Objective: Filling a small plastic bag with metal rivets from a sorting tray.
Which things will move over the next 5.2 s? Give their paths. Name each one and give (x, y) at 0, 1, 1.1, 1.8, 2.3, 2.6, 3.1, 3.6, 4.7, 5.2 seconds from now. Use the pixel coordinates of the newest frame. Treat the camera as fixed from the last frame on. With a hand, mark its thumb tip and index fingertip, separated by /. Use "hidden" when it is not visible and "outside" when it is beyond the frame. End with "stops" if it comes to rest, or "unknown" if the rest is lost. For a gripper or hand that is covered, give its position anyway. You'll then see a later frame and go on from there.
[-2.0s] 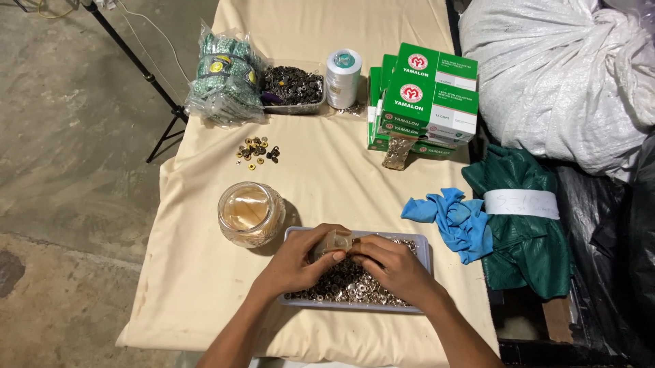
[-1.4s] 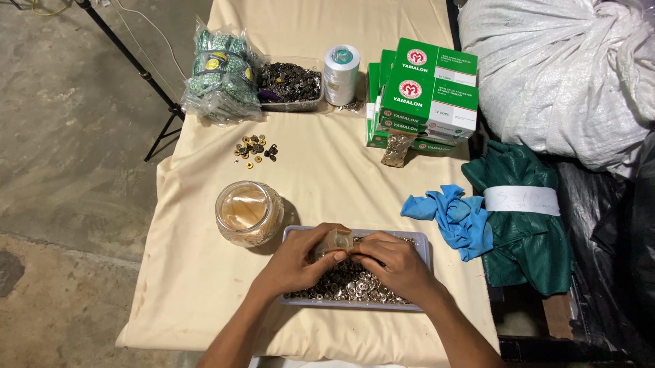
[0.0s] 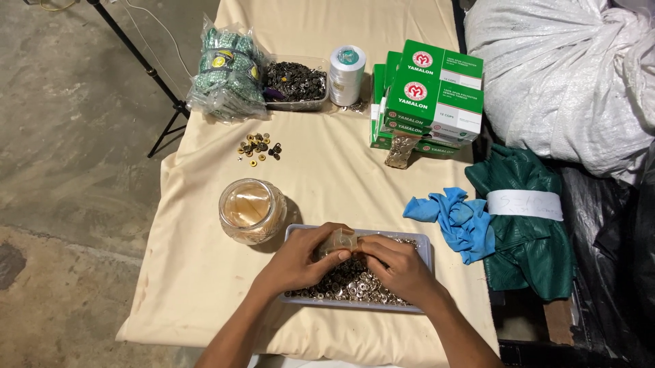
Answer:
small translucent plastic bag: (340, 243) (345, 254) (346, 255) (341, 241) (341, 248) (338, 240) (339, 251) (333, 245) (340, 256) (341, 254)
left hand: (349, 253)/(352, 237) (354, 268)/(357, 243) (356, 270)/(358, 245) (346, 254)/(352, 230) (352, 264)/(353, 246) (348, 257)/(346, 244) (346, 268)/(334, 255) (350, 259)/(349, 240) (354, 273)/(355, 255) (353, 272)/(357, 256)
right hand: (368, 255)/(352, 244) (365, 261)/(364, 252) (369, 255)/(364, 249) (353, 276)/(347, 265) (359, 257)/(355, 258) (362, 255)/(356, 256) (367, 256)/(355, 252) (368, 253)/(356, 248) unknown

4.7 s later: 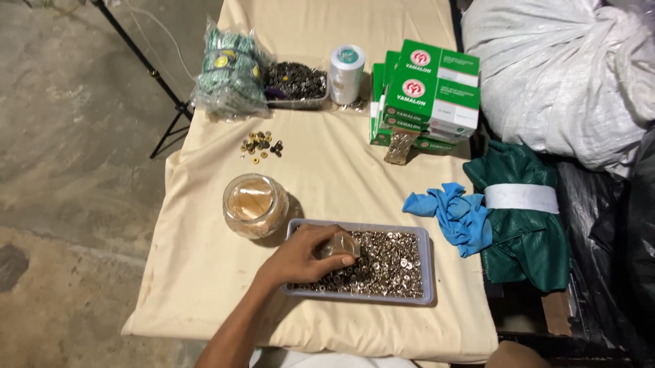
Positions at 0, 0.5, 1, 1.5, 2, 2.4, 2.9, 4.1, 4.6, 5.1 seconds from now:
small translucent plastic bag: (341, 246) (341, 245) (340, 245) (329, 229) (332, 229) (333, 232) (337, 233) stops
left hand: (355, 262)/(355, 246) (353, 261)/(357, 247) (351, 262)/(353, 248) (340, 245)/(341, 217) (339, 246)/(345, 224) (344, 249)/(345, 221) (343, 247)/(343, 232) stops

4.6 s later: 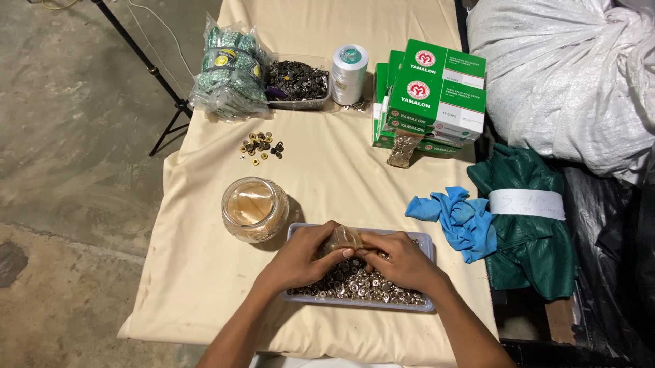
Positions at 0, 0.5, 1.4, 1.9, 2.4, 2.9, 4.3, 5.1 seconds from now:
left hand: (348, 253)/(347, 240) (347, 252)/(347, 239) (351, 262)/(348, 245) (349, 257)/(347, 242) (348, 251)/(355, 230) (344, 247)/(351, 229) (349, 248)/(353, 224) (349, 252)/(348, 236)
right hand: (365, 252)/(347, 241) (366, 245)/(357, 245) (366, 250)/(361, 236) (375, 238)/(362, 228) (353, 271)/(348, 260) (356, 258)/(350, 255) (356, 251)/(350, 248) (366, 245)/(349, 237)

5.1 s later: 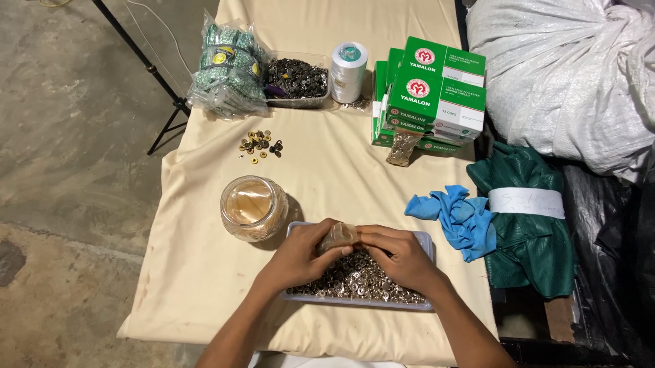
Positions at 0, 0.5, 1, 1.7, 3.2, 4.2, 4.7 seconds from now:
small translucent plastic bag: (339, 236) (344, 244) (340, 240) (345, 237) (335, 235) (347, 251) (341, 249)
left hand: (348, 251)/(347, 234) (351, 264)/(340, 249) (346, 254)/(351, 233) (346, 254)/(353, 218) (342, 248)/(347, 222) (353, 267)/(349, 254) (356, 269)/(357, 243)
right hand: (365, 244)/(348, 235) (366, 246)/(360, 241) (364, 245)/(352, 241) (356, 259)/(346, 254) (363, 250)/(353, 235) (369, 253)/(369, 245) (378, 236)/(368, 231)

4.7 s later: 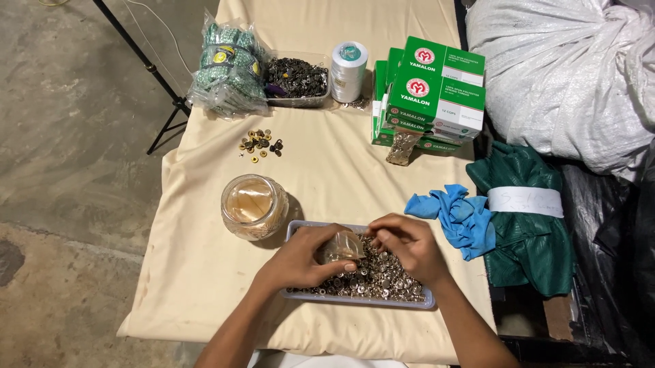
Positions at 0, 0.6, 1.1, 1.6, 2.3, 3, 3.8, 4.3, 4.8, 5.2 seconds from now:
small translucent plastic bag: (342, 247) (340, 233) (341, 235) (338, 234) (334, 238) (334, 238) (343, 250) (339, 242) (341, 233) (342, 237)
left hand: (357, 268)/(358, 242) (345, 251)/(352, 224) (349, 253)/(350, 239) (342, 246)/(348, 234) (348, 253)/(346, 225) (346, 247)/(349, 223) (354, 262)/(358, 242) (352, 260)/(354, 235) (346, 249)/(351, 228) (347, 252)/(348, 235)
right hand: (379, 235)/(369, 230) (356, 271)/(348, 263) (356, 261)/(349, 258) (354, 265)/(348, 263) (358, 258)/(347, 249) (361, 259)/(346, 254) (363, 249)/(358, 243) (365, 242)/(355, 236) (352, 273)/(342, 257) (357, 258)/(354, 257)

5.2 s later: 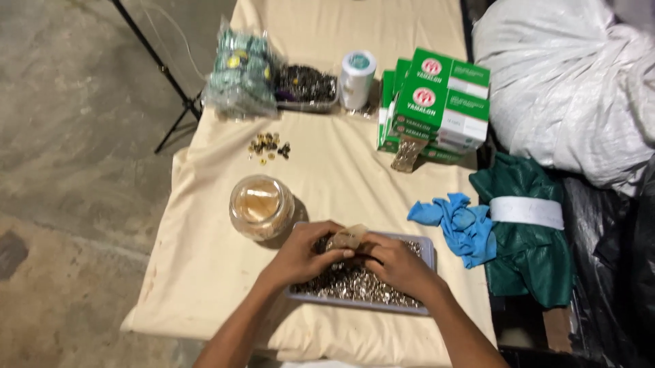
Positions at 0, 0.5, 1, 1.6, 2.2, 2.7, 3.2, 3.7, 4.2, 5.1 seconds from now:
left hand: (352, 253)/(353, 237) (346, 244)/(350, 238) (352, 251)/(357, 225) (354, 257)/(352, 235) (358, 263)/(356, 245) (358, 264)/(357, 243) (351, 250)/(355, 233) (355, 252)/(359, 234) (351, 257)/(353, 234) (350, 244)/(353, 223)
right hand: (360, 260)/(357, 259) (358, 256)/(354, 256) (357, 257)/(350, 254) (364, 251)/(354, 248) (370, 250)/(368, 241) (375, 242)/(368, 228) (351, 273)/(344, 259) (359, 262)/(351, 261) (359, 269)/(348, 265) (369, 252)/(358, 250)

